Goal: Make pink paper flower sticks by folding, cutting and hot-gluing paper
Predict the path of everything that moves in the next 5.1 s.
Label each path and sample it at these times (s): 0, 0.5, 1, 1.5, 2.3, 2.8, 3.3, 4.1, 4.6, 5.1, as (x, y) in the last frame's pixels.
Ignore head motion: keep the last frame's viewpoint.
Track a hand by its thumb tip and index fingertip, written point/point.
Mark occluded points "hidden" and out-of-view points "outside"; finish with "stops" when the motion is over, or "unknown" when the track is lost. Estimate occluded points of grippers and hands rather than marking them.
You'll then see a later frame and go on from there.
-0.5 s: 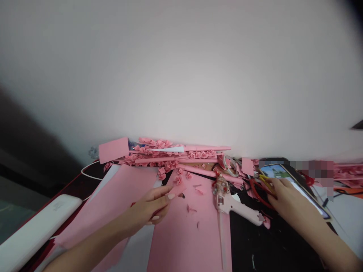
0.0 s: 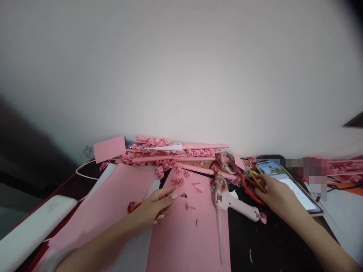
pink paper flower stick: (178, 192) (177, 194) (176, 204) (178, 206) (183, 212) (183, 212) (183, 211) (183, 211) (183, 211) (178, 201)
white hot glue gun: (225, 199) (225, 199) (223, 199) (232, 195) (226, 212) (226, 212) (226, 214) (228, 215) (227, 215) (224, 209)
left hand: (179, 195)/(183, 193) (178, 195)/(180, 189) (182, 199)/(184, 203) (184, 204)/(184, 208) (188, 213)/(190, 216) (187, 212)/(190, 216) (187, 213)/(187, 219) (187, 212)/(188, 219) (187, 212)/(187, 219) (183, 201)/(176, 211)
right hand: (256, 186)/(255, 178) (259, 183)/(255, 174) (240, 210)/(230, 191) (231, 202)/(227, 192) (220, 218)/(221, 227) (220, 218)/(220, 227) (219, 218)/(220, 225) (221, 220)/(227, 229) (220, 220)/(228, 230) (230, 216)/(224, 205)

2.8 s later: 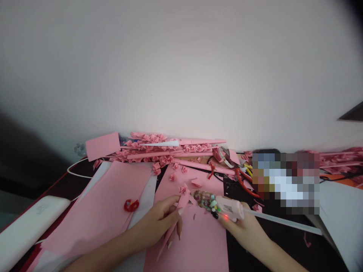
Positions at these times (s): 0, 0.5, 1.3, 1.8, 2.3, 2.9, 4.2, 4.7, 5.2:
pink paper flower stick: (180, 208) (180, 207) (180, 207) (181, 207) (175, 198) (161, 174) (181, 211) (181, 210) (183, 205)
white hot glue gun: (223, 207) (223, 209) (225, 210) (225, 210) (221, 204) (219, 194) (223, 194) stops
small pink paper flower: (172, 178) (172, 178) (172, 178) (172, 178) (172, 178) (172, 178) (194, 230) (193, 231) (205, 210)
left hand: (184, 209)/(187, 211) (185, 209)/(184, 215) (185, 208)/(185, 215) (184, 208)/(184, 214) (180, 198)/(173, 208) (171, 180)/(168, 172) (196, 236)/(194, 224) (197, 237)/(190, 225) (188, 208)/(184, 224)
right hand: (217, 213)/(217, 221) (216, 213)/(217, 220) (218, 215)/(224, 223) (217, 215)/(225, 224) (227, 210)/(221, 200) (234, 197)/(232, 178) (206, 235)/(198, 234) (203, 236)/(197, 237) (214, 216)/(212, 217)

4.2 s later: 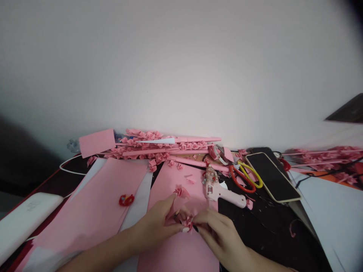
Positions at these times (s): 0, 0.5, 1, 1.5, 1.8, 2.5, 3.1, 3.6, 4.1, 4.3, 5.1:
pink paper flower stick: (176, 206) (176, 205) (177, 200) (183, 205) (168, 191) (167, 187) (167, 194) (168, 194) (170, 196) (171, 196) (178, 202)
small pink paper flower: (188, 223) (186, 224) (199, 205) (188, 187) (188, 187) (188, 183) (183, 200) (182, 201) (183, 202) (186, 199) (190, 190)
left hand: (190, 228)/(187, 217) (190, 229)/(184, 219) (182, 203)/(179, 217) (187, 213)/(184, 225) (175, 192)/(167, 206) (174, 190)/(167, 203) (186, 200)/(179, 199) (185, 200)/(178, 201) (185, 203)/(179, 204) (182, 198)/(179, 204) (185, 205)/(178, 219)
right hand: (199, 228)/(192, 227) (196, 229)/(190, 230) (207, 210)/(205, 211) (210, 206)/(206, 206) (213, 201)/(207, 200) (194, 189)/(187, 184) (195, 202)/(190, 201) (192, 209)/(184, 206) (193, 207)/(189, 209) (195, 202)/(192, 207) (200, 192)/(198, 194)

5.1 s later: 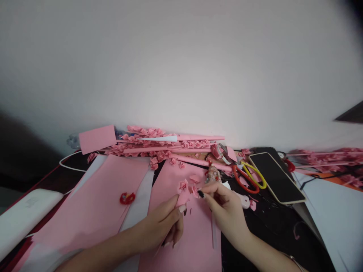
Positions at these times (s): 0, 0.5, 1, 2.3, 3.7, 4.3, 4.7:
pink paper flower stick: (180, 202) (182, 204) (183, 204) (182, 202) (172, 191) (167, 181) (171, 187)
white hot glue gun: (219, 186) (219, 186) (219, 186) (219, 186) (218, 189) (222, 187) (233, 194)
small pink paper flower: (194, 190) (192, 191) (193, 192) (191, 192) (179, 172) (177, 164) (177, 166)
left hand: (187, 205)/(180, 219) (189, 208)/(181, 222) (188, 208)/(180, 225) (187, 207)/(179, 221) (178, 192)/(181, 203) (170, 181)/(175, 183) (173, 185)/(176, 194)
right hand: (203, 192)/(201, 194) (203, 197)/(198, 199) (201, 197)/(196, 200) (201, 199)/(196, 193) (227, 197)/(222, 176) (226, 194)/(224, 181) (223, 198)/(220, 194)

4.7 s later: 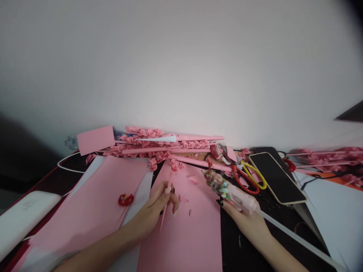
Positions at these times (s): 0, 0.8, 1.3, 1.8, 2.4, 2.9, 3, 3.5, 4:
pink paper flower stick: (169, 188) (182, 211) (181, 209) (181, 209) (181, 208) (181, 209) (181, 209) (181, 208) (175, 194)
white hot glue gun: (233, 195) (216, 211) (218, 210) (216, 211) (216, 212) (216, 211) (216, 211) (216, 210) (223, 192)
small pink paper flower: (175, 167) (185, 184) (183, 183) (184, 184) (183, 184) (183, 184) (183, 184) (184, 185) (177, 173)
left hand: (172, 186)/(174, 196) (193, 226)/(189, 221) (193, 223)/(187, 220) (193, 225)/(188, 221) (193, 223)/(189, 219) (192, 223)/(188, 221) (191, 223)/(187, 220) (191, 222)/(187, 224) (181, 199)/(183, 203)
right hand: (222, 199)/(219, 195) (208, 219)/(212, 225) (210, 216)/(215, 222) (208, 215)/(215, 222) (208, 218)/(217, 224) (208, 217)/(217, 225) (208, 216)/(217, 224) (209, 217)/(217, 225) (226, 200)/(222, 184)

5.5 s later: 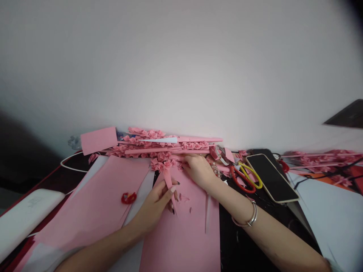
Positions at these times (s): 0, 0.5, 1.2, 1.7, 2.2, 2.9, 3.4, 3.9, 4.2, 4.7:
pink paper flower stick: (168, 182) (169, 182) (179, 200) (180, 200) (179, 203) (180, 206) (180, 207) (180, 207) (180, 207) (178, 194)
small pink paper flower: (181, 165) (184, 166) (182, 192) (182, 192) (180, 194) (178, 195) (178, 196) (179, 196) (179, 196) (175, 181)
left hand: (179, 186)/(179, 185) (179, 187)/(179, 186) (188, 210)/(185, 207) (189, 213)/(185, 209) (188, 213)/(186, 218) (187, 215)/(186, 226) (187, 217)/(185, 229) (187, 217)/(184, 230) (188, 216)/(185, 229) (184, 196)/(188, 192)
right hand: (186, 164)/(184, 165) (191, 165)/(187, 169) (192, 193)/(189, 198) (190, 197)/(190, 205) (189, 201)/(190, 209) (189, 202)/(189, 209) (188, 201)/(191, 211) (188, 202)/(191, 211) (188, 202)/(191, 211) (207, 177)/(209, 188)

